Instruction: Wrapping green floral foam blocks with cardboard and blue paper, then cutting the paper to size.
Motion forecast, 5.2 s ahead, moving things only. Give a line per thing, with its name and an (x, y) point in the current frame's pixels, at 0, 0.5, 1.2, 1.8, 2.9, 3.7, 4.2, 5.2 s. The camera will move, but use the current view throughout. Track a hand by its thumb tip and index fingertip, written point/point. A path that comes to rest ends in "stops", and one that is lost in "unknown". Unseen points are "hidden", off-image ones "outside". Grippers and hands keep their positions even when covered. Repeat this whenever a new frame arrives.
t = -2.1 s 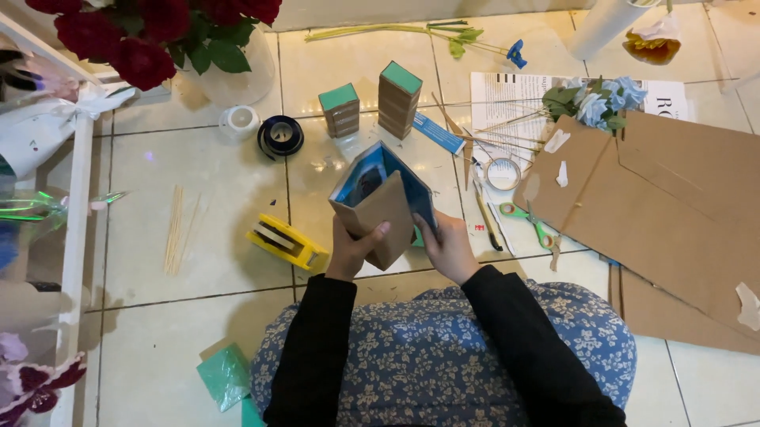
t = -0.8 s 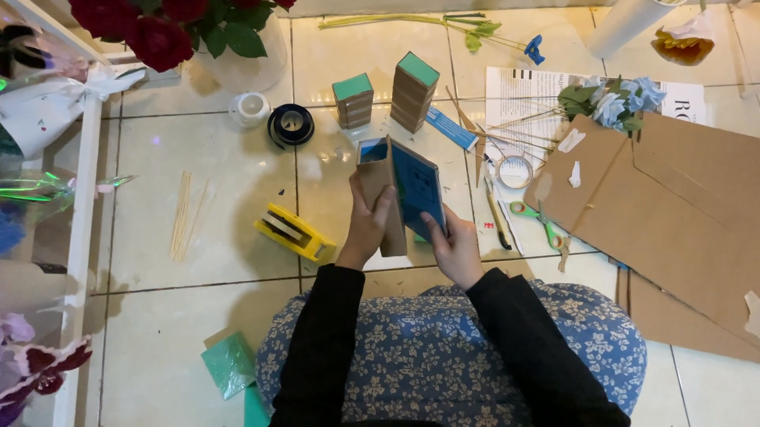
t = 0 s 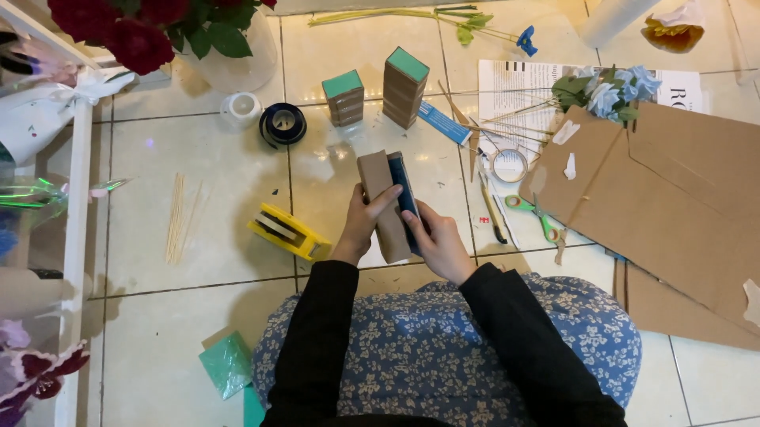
brown cardboard sheet with blue printed side: (389, 205) (393, 197) (388, 199) (383, 201) (375, 206) (372, 206) (363, 196) (393, 175)
left hand: (403, 183)/(380, 181) (436, 225)/(384, 179) (402, 188)/(372, 179) (407, 194)/(374, 186) (374, 178)/(361, 184) (375, 186)/(361, 185) (359, 175)/(344, 170) (407, 201)/(377, 178)
right hand: (407, 216)/(402, 206) (395, 236)/(411, 209) (400, 219)/(434, 172) (401, 222)/(406, 198) (412, 206)/(410, 216) (395, 233)/(399, 225) (401, 219)/(399, 214) (402, 219)/(419, 192)

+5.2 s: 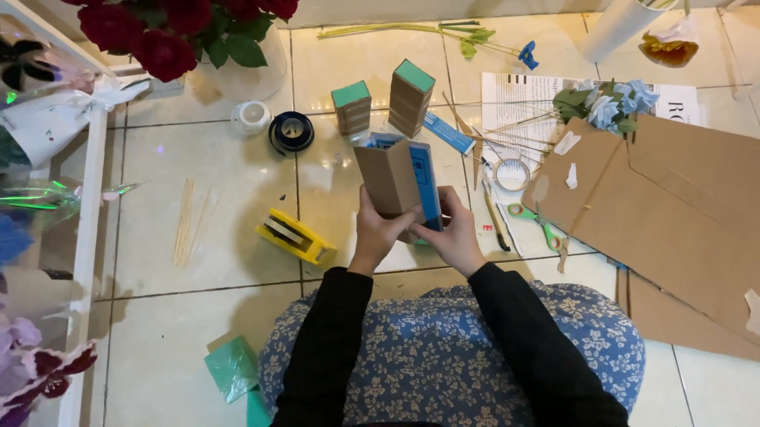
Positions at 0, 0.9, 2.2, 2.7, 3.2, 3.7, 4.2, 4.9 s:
brown cardboard sheet with blue printed side: (399, 180) (417, 191) (420, 201) (418, 205) (414, 199) (376, 190) stops
left hand: (413, 205)/(384, 183) (435, 225)/(392, 179) (439, 217)/(420, 208) (435, 214)/(415, 208) (410, 220)/(398, 191) (381, 212)/(366, 191) stops
right hand: (408, 223)/(424, 197) (410, 216)/(438, 192) (432, 190)/(433, 184) (429, 195)/(431, 183) (420, 216)/(426, 184) (425, 202)/(431, 179) (420, 210)/(424, 190) (421, 214)/(425, 187)

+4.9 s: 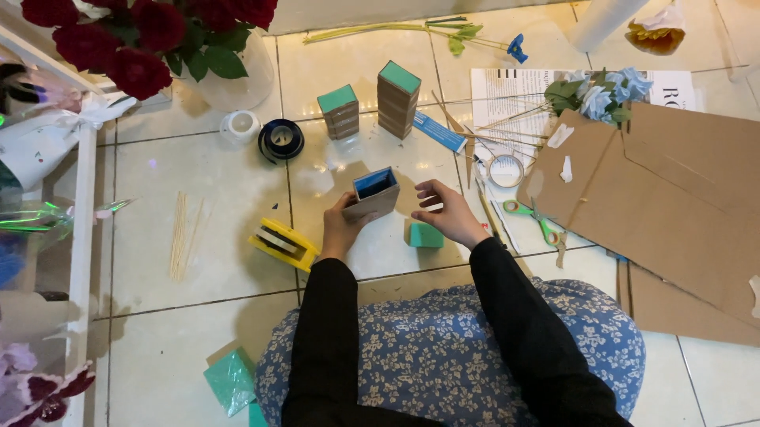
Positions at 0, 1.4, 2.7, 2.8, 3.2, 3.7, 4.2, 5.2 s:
brown cardboard sheet with blue printed side: (373, 195) (387, 204) (384, 202) (383, 206) (396, 205) (385, 196) (385, 177) (385, 153)
left hand: (379, 217)/(362, 195) (394, 229)/(384, 203) (394, 199)/(371, 184) (393, 198)/(377, 186) (391, 207)/(393, 186) (377, 185)/(367, 184) (351, 192)/(351, 169) (371, 188)/(344, 163)
right hand: (414, 217)/(417, 189) (403, 230)/(414, 208) (406, 215)/(410, 173) (404, 214)/(404, 179) (417, 195)/(407, 188) (417, 189)/(400, 189) (425, 192)/(421, 172) (445, 176)/(443, 163)

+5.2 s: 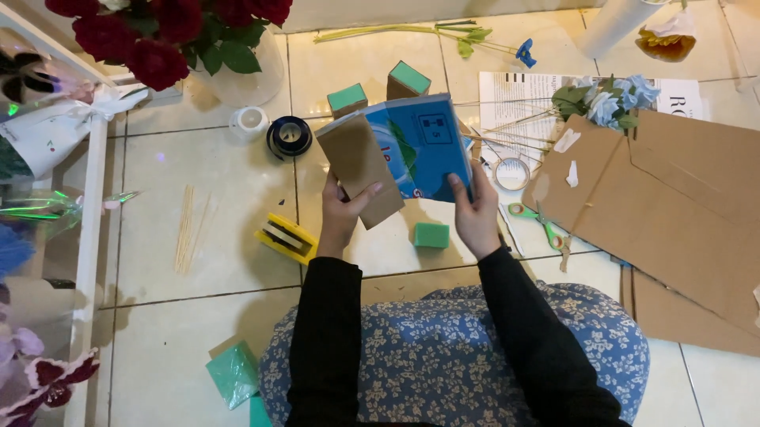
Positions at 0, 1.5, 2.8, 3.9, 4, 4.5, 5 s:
brown cardboard sheet with blue printed side: (394, 152) (379, 177) (406, 173) (412, 171) (417, 163) (391, 168) (375, 170)
left hand: (378, 186)/(353, 161) (379, 185)/(351, 157) (304, 219)/(321, 158) (338, 238)/(339, 175) (342, 239)/(342, 175) (359, 244)/(351, 176) (380, 181)/(346, 156)
right hand: (453, 176)/(451, 163) (424, 197)/(421, 174) (510, 170)/(516, 135) (504, 162)/(513, 136) (506, 159)/(517, 133) (454, 176)/(463, 156) (430, 195)/(433, 181)

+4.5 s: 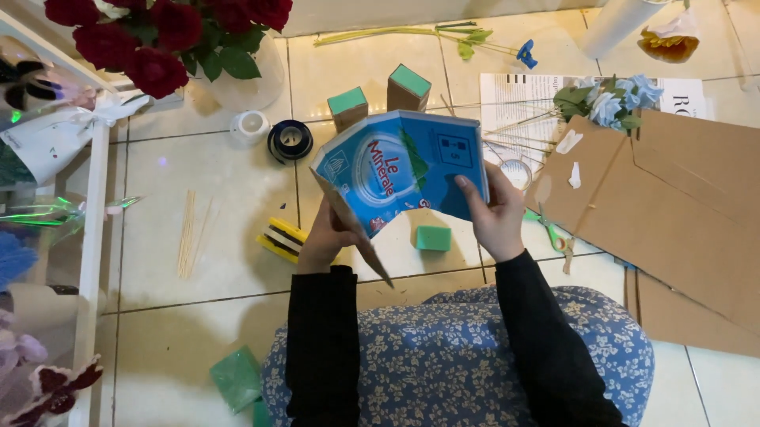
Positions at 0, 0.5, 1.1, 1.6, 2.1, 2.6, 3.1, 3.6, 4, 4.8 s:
brown cardboard sheet with blue printed side: (392, 171) (376, 174) (381, 169) (381, 180) (410, 184) (382, 185) (386, 188) (391, 185) (375, 193) (373, 194)
green-handled scissors: (541, 221) (541, 221) (541, 221) (541, 221) (541, 221) (541, 221) (541, 221) (541, 221) (541, 221) (487, 183)
left hand: (360, 247)/(352, 180) (381, 184)/(347, 159) (401, 192)/(355, 153) (407, 192)/(355, 163) (426, 211)/(384, 170) (411, 193)/(361, 167) (421, 209)/(377, 182) (415, 204)/(377, 186) (401, 195)/(363, 171) (394, 196)/(361, 175)
right hand: (456, 179)/(464, 158) (431, 199)/(434, 185) (408, 212)/(413, 191) (393, 231)/(409, 190) (411, 216)/(431, 169) (393, 217)/(417, 175) (396, 226)/(407, 194) (399, 223)/(406, 203) (529, 161)/(522, 165) (496, 196)/(504, 187)

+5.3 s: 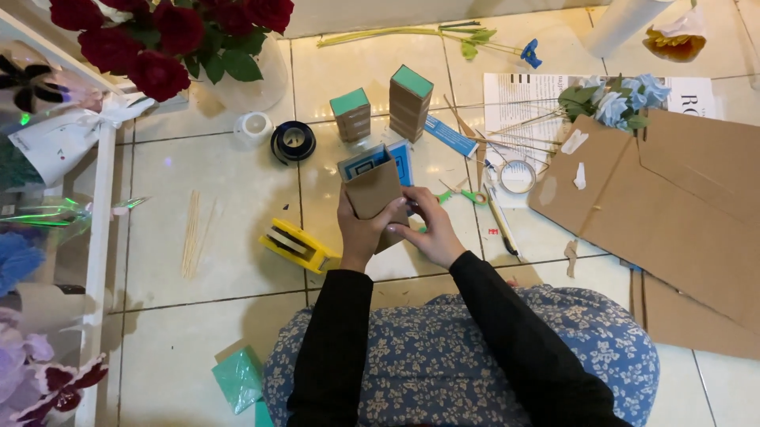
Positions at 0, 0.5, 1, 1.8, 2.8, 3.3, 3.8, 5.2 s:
brown cardboard sheet with blue printed side: (378, 190) (375, 187) (355, 186) (373, 189) (426, 228) (438, 241) (435, 232) (427, 222)
green-handled scissors: (455, 192) (455, 192) (451, 192) (463, 192) (556, 219) (561, 252) (562, 258) (546, 256)
left hand: (409, 198)/(367, 174) (407, 204)/(368, 184) (388, 186)/(331, 165) (399, 207)/(356, 172) (430, 246)/(416, 213) (444, 267)/(435, 223) (446, 246)/(442, 232) (434, 227)/(435, 232)
right hand: (389, 228)/(400, 190) (390, 226)/(394, 201) (458, 181)/(461, 181) (455, 207)/(473, 199) (548, 266)/(541, 227) (585, 290)/(573, 247) (575, 297)/(578, 260) (567, 278)/(576, 250)

